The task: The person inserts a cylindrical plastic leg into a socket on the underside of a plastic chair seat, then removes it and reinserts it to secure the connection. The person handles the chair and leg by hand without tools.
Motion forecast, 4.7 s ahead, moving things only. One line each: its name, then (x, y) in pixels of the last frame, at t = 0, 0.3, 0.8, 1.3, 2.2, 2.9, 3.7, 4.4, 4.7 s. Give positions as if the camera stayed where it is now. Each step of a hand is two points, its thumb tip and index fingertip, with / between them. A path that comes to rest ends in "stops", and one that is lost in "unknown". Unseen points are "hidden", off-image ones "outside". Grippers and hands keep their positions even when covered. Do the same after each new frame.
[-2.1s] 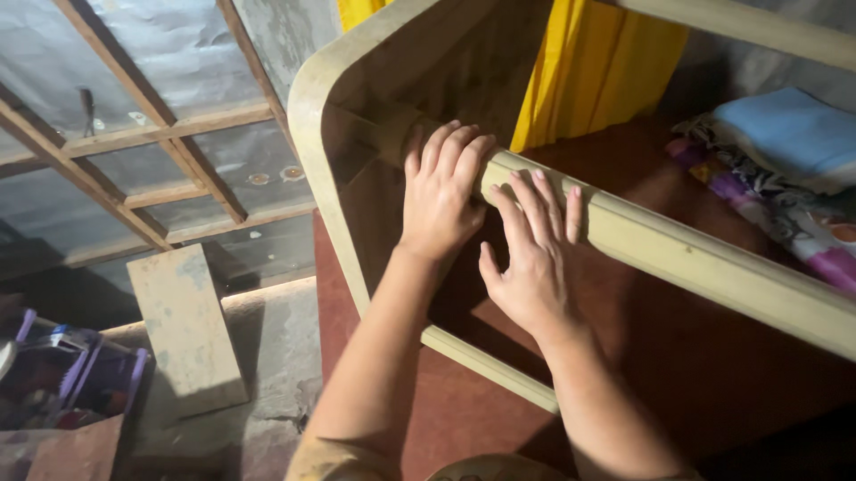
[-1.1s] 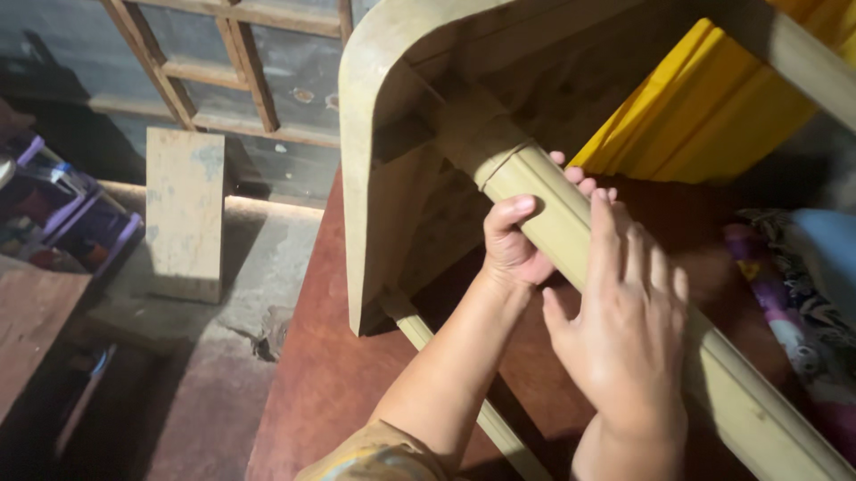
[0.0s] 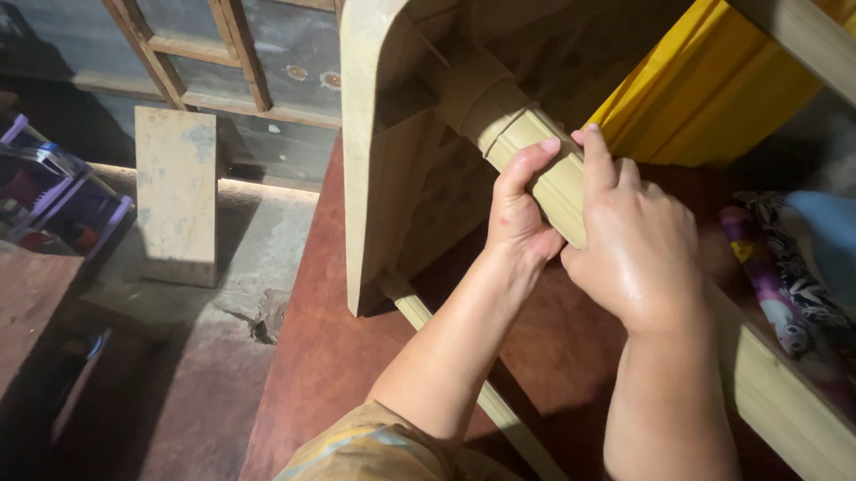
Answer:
beige plastic table leg: (682, 307) (696, 320) (702, 313) (711, 319) (731, 318) (731, 320) (731, 305) (749, 304) (737, 306)
left hand: (550, 145)/(568, 138) (552, 143)/(567, 139) (551, 144)/(590, 125) (528, 135)/(556, 105) (552, 110)/(558, 104) (524, 120)/(565, 93) (572, 89)/(573, 100) (559, 169)/(616, 100) (560, 141)/(586, 109)
right hand: (581, 246)/(591, 127) (569, 240)/(593, 122) (571, 307)/(585, 263) (645, 300)/(691, 237) (559, 349)/(556, 307) (654, 296)/(664, 270) (683, 278)/(673, 252) (670, 281)/(693, 226) (667, 273)/(681, 234)

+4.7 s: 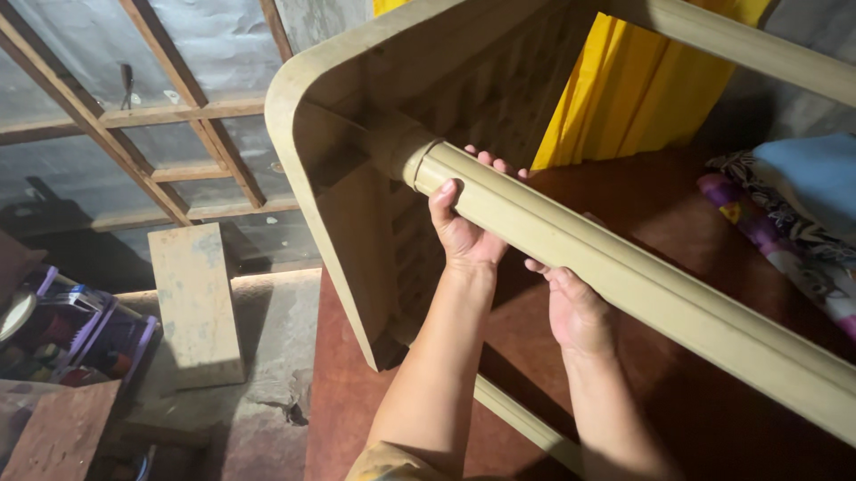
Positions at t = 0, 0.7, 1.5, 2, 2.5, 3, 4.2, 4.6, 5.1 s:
beige plastic table: (455, 140) (455, 140) (421, 169) (403, 191) (401, 199) (407, 189) (431, 202) (449, 174) (452, 174)
beige plastic table leg: (629, 281) (632, 279) (643, 276) (635, 268) (613, 269) (634, 272) (644, 260) (665, 283) (659, 271)
left hand: (452, 184)/(468, 153) (473, 158)/(488, 155) (464, 166)/(480, 154) (465, 154)/(484, 146) (466, 160)/(482, 150) (484, 185)/(471, 183) (362, 190)/(319, 147) (460, 249)/(388, 225) (460, 176)/(504, 155)
right hand: (567, 268)/(571, 233) (591, 257)/(571, 233) (532, 215)/(513, 157) (535, 233)/(515, 163) (524, 244)/(516, 169) (522, 215)/(510, 158) (533, 213)/(524, 158) (524, 210)/(521, 162) (514, 198)/(520, 160)

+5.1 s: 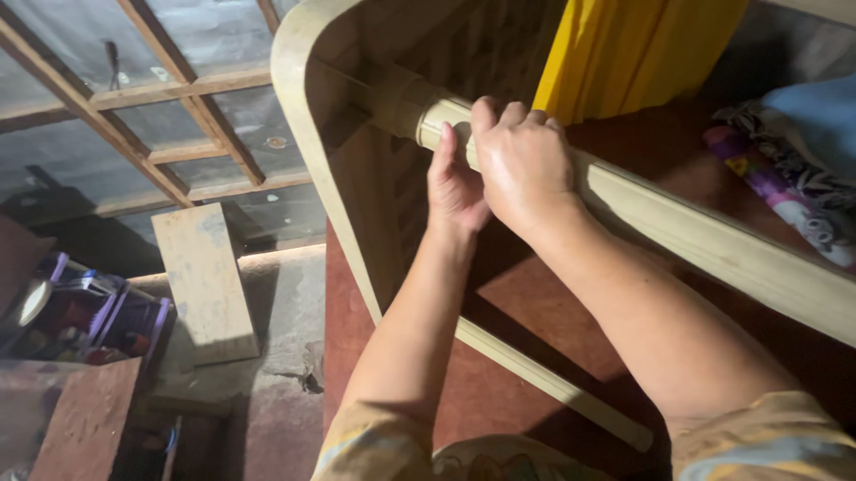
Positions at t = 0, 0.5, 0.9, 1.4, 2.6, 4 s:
beige plastic table: (435, 127) (432, 126) (423, 127) (426, 121) (406, 130) (425, 104)
beige plastic table leg: (635, 207) (625, 201) (618, 197) (648, 215) (621, 203) (670, 233)
left hand: (442, 129)/(484, 108) (459, 115)/(484, 95) (460, 102)/(470, 101) (436, 114)/(447, 111) (440, 107)/(451, 108) (431, 110)/(447, 109)
right hand: (496, 148)/(499, 109) (495, 160)/(488, 103) (493, 174)/(488, 110) (500, 191)/(497, 128) (497, 167)/(488, 117) (491, 166)/(485, 117)

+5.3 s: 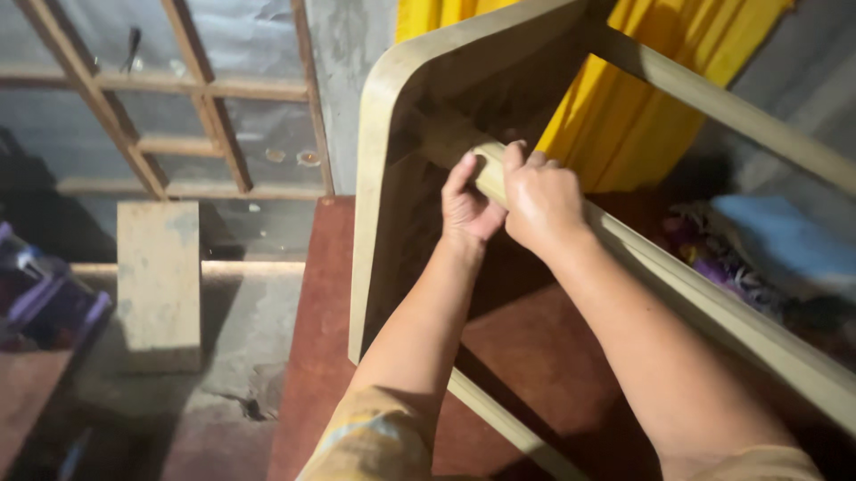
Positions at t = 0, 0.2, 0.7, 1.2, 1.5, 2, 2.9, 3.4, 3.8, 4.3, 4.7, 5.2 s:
beige plastic table: (461, 160) (445, 167) (440, 183) (462, 166) (499, 128) (534, 110) (516, 110) (496, 126) (500, 125) (500, 122) (488, 116) (464, 125)
beige plastic table leg: (655, 274) (646, 276) (586, 255) (652, 275) (661, 268) (630, 228) (644, 245) (642, 251) (643, 250) (647, 257) (638, 229) (647, 221)
left hand: (472, 154)/(499, 143) (484, 156)/(496, 147) (505, 146)/(510, 142) (507, 148)/(517, 162) (532, 221)/(555, 158) (551, 166)/(566, 142) (551, 173)/(574, 138) (553, 181)/(567, 160) (547, 190)/(561, 168) (543, 182)/(566, 160) (484, 141)/(458, 97) (417, 152)/(399, 106)
right hand: (523, 199)/(522, 147) (511, 206)/(514, 154) (512, 226)/(533, 164) (515, 305)/(544, 250) (604, 266)/(624, 206) (581, 227)/(604, 185) (580, 224)/(585, 193) (596, 233)/(610, 192) (601, 228)/(598, 198) (516, 283)/(513, 245) (566, 191)/(569, 126) (543, 157)/(539, 107)

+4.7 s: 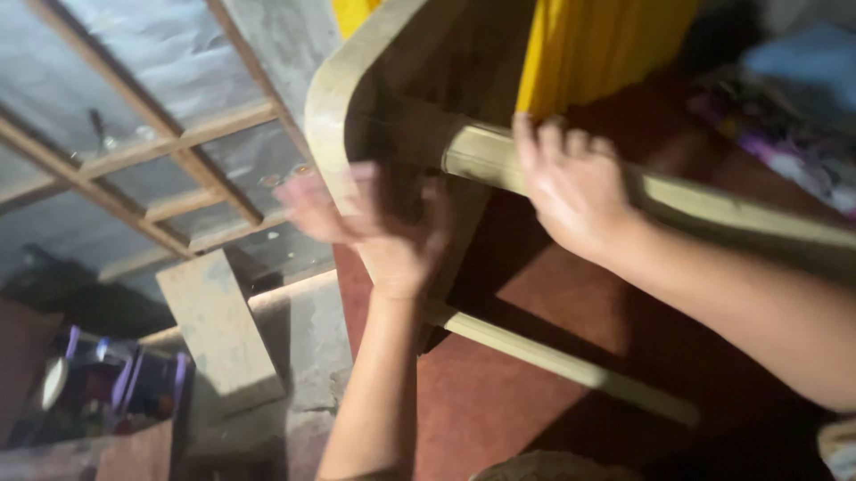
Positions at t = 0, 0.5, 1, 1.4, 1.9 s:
beige plastic table: (435, 127) (414, 145) (404, 158) (443, 135) (442, 136)
beige plastic table leg: (642, 200) (651, 186) (610, 186) (668, 210) (670, 204)
left hand: (426, 175)/(365, 160) (373, 192)/(336, 154) (379, 195)/(342, 162) (394, 194)/(313, 146) (354, 106)/(332, 64)
right hand: (548, 178)/(527, 108) (512, 145)/(489, 94) (504, 179)/(515, 137) (509, 177)/(488, 108) (531, 167)/(501, 110)

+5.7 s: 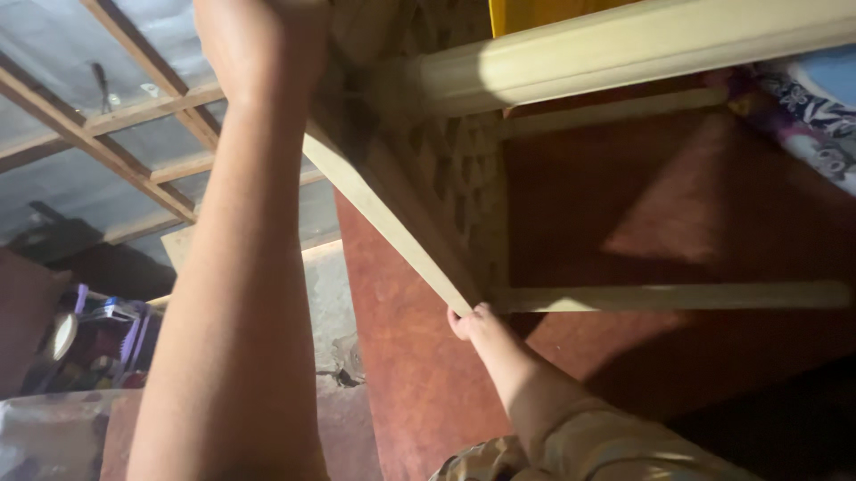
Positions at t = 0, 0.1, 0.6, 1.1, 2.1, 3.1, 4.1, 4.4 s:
beige plastic table: (428, 147) (441, 139) (462, 168) (420, 226) (497, 243) (526, 219) (432, 306) (432, 306)
beige plastic table leg: (615, 47) (620, 38) (596, 67) (440, 151) (354, 199) (374, 300) (371, 314) (359, 306)
left hand: outside (317, 13)/(295, 18) (399, 80)/(351, 35) (273, 313)/(276, 274) (362, 403)/(368, 366) (458, 319)/(447, 310) (412, 290)/(365, 273) (414, 311)/(374, 286)
right hand: (477, 298)/(466, 293) (488, 296)/(477, 292) (557, 297)/(547, 292) (578, 313)/(562, 305) (653, 320)/(659, 339) (551, 351)/(548, 356) (336, 328)/(330, 316) (321, 347)/(346, 338)

